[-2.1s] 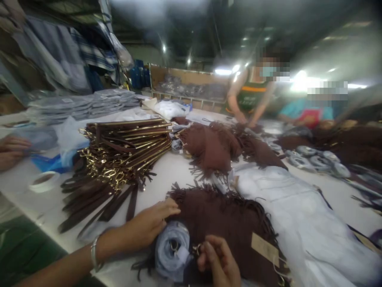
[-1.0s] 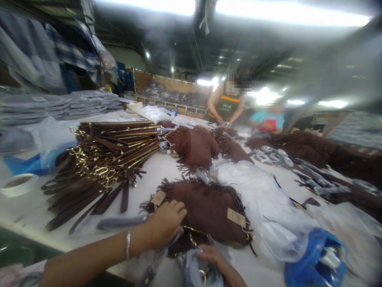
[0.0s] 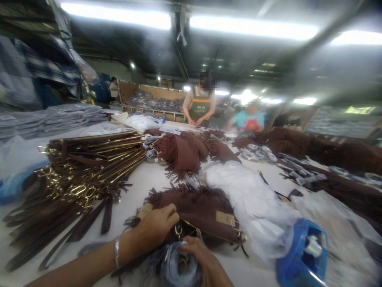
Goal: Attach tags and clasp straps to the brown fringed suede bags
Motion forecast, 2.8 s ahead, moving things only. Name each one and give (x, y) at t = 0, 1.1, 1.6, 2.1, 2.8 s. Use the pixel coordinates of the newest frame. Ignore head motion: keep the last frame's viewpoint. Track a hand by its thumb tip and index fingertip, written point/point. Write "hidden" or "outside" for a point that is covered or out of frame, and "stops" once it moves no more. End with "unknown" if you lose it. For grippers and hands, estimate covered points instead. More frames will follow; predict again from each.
coiled strap wrapped in plastic: (181, 265) (180, 269) (179, 262) (178, 255) hidden
left hand: (170, 222)/(174, 224) (168, 225)/(174, 226) (172, 215)/(173, 217) (170, 215)/(175, 217) (175, 232)/(183, 222)
right hand: outside/(179, 252) (215, 246)/(215, 249) unknown

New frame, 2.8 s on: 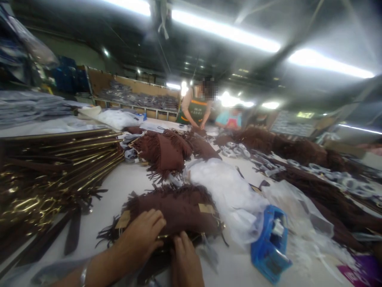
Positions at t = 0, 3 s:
brown fringed suede bag: (172, 215) (156, 146)
left hand: (158, 237)/(166, 225) (163, 156)/(170, 149)
right hand: (175, 248)/(169, 237) (177, 191)/(177, 190)

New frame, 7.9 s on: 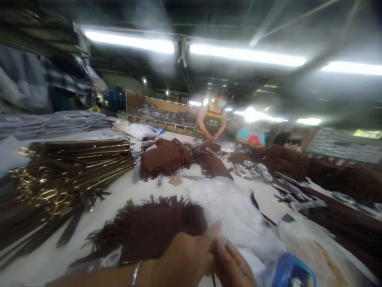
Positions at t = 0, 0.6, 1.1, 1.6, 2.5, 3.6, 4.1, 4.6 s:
brown fringed suede bag: (156, 231) (156, 231) (148, 236) (150, 235) (161, 237) (163, 235) (148, 230) (161, 234)
kraft paper hang tag with string: (251, 264) outside (116, 284) (118, 279) (129, 271) (128, 275) (129, 273) (131, 271)
left hand: (213, 261)/(221, 229) outside/(140, 256) (120, 239)/(129, 229) (121, 232)/(119, 238) (111, 260)/(115, 251) (100, 256)/(108, 257) unknown

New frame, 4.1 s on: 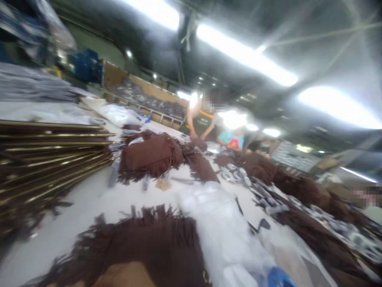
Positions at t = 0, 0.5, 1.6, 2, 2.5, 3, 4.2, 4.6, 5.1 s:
brown fringed suede bag: (137, 251) (153, 263) (151, 270) (152, 267) (153, 265) (152, 269) (144, 277) (141, 278) (145, 281)
right hand: outside outside outside outside (109, 278)/outside (106, 285)/outside outside outside outside

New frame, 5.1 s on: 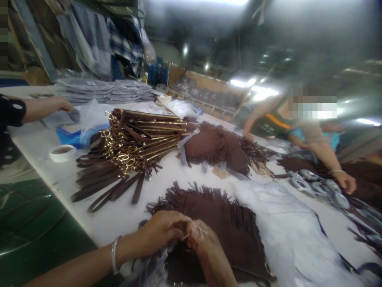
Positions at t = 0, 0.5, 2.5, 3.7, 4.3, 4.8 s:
brown fringed suede bag: (215, 235) (209, 230) (210, 211) (210, 211) (210, 211) (210, 225)
kraft paper hang tag with string: (167, 230) (151, 222) hidden hidden (154, 209) (154, 209)
left hand: (183, 232)/(188, 229) (158, 227)/(161, 208) outside unknown
right hand: (194, 230)/(190, 237) (204, 255)/(198, 238) outside unknown

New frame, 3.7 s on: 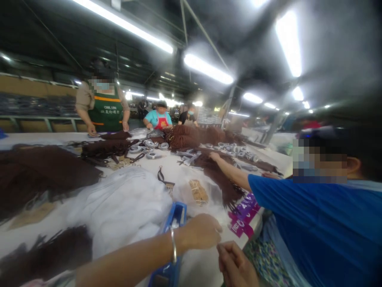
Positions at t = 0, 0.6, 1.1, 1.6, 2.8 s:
brown fringed suede bag: (51, 257) (51, 257) outside outside outside
left hand: (216, 237)/(218, 235) outside outside outside outside

